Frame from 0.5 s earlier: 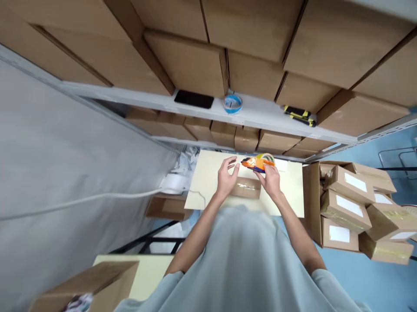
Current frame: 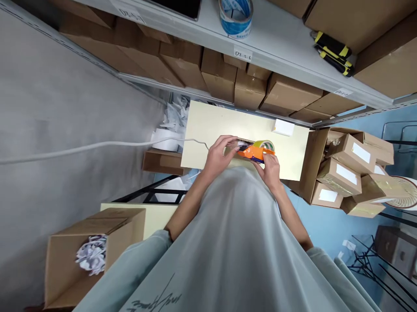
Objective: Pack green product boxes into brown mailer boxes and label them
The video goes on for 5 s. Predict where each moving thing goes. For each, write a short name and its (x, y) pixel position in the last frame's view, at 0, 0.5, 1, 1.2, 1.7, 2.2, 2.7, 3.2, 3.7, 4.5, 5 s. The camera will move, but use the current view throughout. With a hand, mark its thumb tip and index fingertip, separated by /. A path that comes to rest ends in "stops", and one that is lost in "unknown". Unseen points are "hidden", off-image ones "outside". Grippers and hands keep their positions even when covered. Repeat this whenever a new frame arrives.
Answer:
small brown mailer box: (240, 146) (240, 146) (240, 146) (240, 146) (240, 146) (240, 146) (240, 146) (240, 146) (242, 150) (245, 151) (251, 151)
orange and blue tape dispenser: (255, 152) (251, 155) (265, 166) (265, 149) (264, 139) (259, 148) (259, 150) (260, 151) (259, 152) (259, 154) (279, 160)
left hand: (237, 147)/(238, 138) (234, 147)/(234, 150) (215, 148)/(213, 151) (214, 140)/(212, 142) (220, 141)/(216, 143) (217, 143)/(213, 146) (217, 144)/(215, 144) (222, 147)/(221, 146) (227, 145)/(221, 137) (244, 158)/(236, 136) (246, 155)/(238, 138)
right hand: (252, 161)/(256, 157) (247, 165)/(252, 158) (264, 171)/(268, 169) (263, 156)/(270, 155) (263, 143)/(267, 146) (258, 155)/(265, 154) (259, 157)/(265, 155) (260, 159)/(264, 156) (259, 159)/(264, 157) (258, 160)/(263, 160) (280, 166)/(284, 166)

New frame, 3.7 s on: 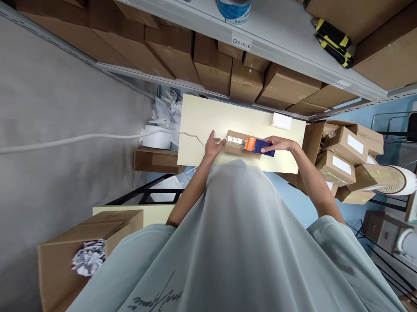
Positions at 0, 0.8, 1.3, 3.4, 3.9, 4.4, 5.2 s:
small brown mailer box: (242, 145) (249, 145) (256, 145) (251, 147) (252, 147) (252, 147) (253, 144)
orange and blue tape dispenser: (259, 146) (260, 148) (281, 154) (278, 153) (290, 82) (287, 21) (289, 35)
left hand: (225, 141)/(219, 133) (243, 153)/(234, 131) (245, 151)/(236, 133) (248, 157)/(235, 134) (276, 98)/(273, 59) (260, 94)/(254, 68) (254, 162)/(258, 150)
right hand: (261, 153)/(264, 151) (259, 154)/(263, 155) (281, 160)/(284, 160) (274, 157)/(276, 157) (289, 93)/(290, 87) (290, 39)/(299, 23) (260, 145)/(266, 140)

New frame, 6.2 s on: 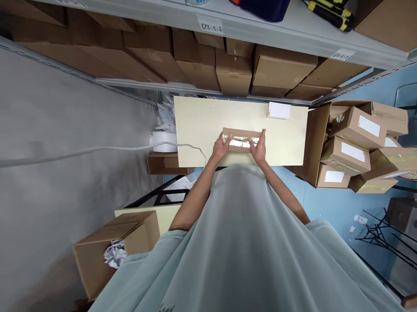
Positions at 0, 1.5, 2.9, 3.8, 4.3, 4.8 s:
right hand: (250, 137)/(265, 128) (255, 140)/(264, 133) (262, 137)/(261, 136) (277, 125)/(275, 123) (277, 118)/(275, 117) (275, 118)/(276, 117)

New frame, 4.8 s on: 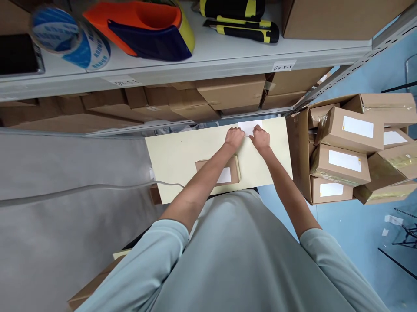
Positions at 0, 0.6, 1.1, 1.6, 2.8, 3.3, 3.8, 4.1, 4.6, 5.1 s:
white shipping label: (249, 127) (255, 126) (273, 126) hidden (213, 191) (170, 208) (157, 213) (165, 207) (151, 214) (158, 210)
left hand: (240, 137)/(241, 138) (246, 130)/(250, 120) (254, 141)/(259, 127) (253, 142)/(260, 126) (206, 177)/(206, 168) (168, 208)/(176, 193) (166, 218)/(178, 202) (158, 223)/(169, 217) (162, 221)/(170, 215) (166, 220)/(171, 215)
right hand: (251, 136)/(252, 134) (252, 126)/(253, 129) (283, 124)/(279, 130) unknown

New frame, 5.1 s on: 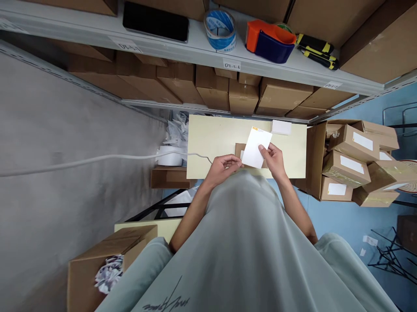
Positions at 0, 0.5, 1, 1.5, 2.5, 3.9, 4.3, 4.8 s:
white shipping label: (257, 147) (247, 158) (250, 160) (247, 152) (218, 142) (256, 151) (257, 151) (263, 139)
label backing paper: hidden hidden (241, 154) (222, 153) hidden hidden hidden hidden
left hand: (243, 164)/(241, 165) (245, 167)/(245, 168) (242, 165)/(241, 166) (209, 150)/(208, 153) unknown
right hand: (259, 145)/(256, 145) (245, 165)/(247, 168) (258, 164)/(256, 164) (261, 155)/(261, 155) (233, 151)/(232, 152) (263, 150)/(263, 154) (265, 152)/(266, 155) (271, 141)/(272, 143)

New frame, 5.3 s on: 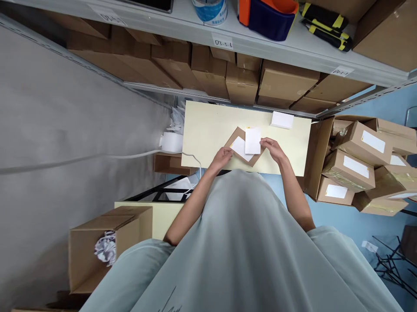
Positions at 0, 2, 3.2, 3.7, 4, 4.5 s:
white shipping label: (253, 141) (244, 142) stops
right hand: (260, 142)/(260, 144) (252, 142)/(252, 146) (252, 153)/(254, 147) (250, 135)/(257, 142) (250, 139)/(256, 143) (250, 151)/(253, 142)

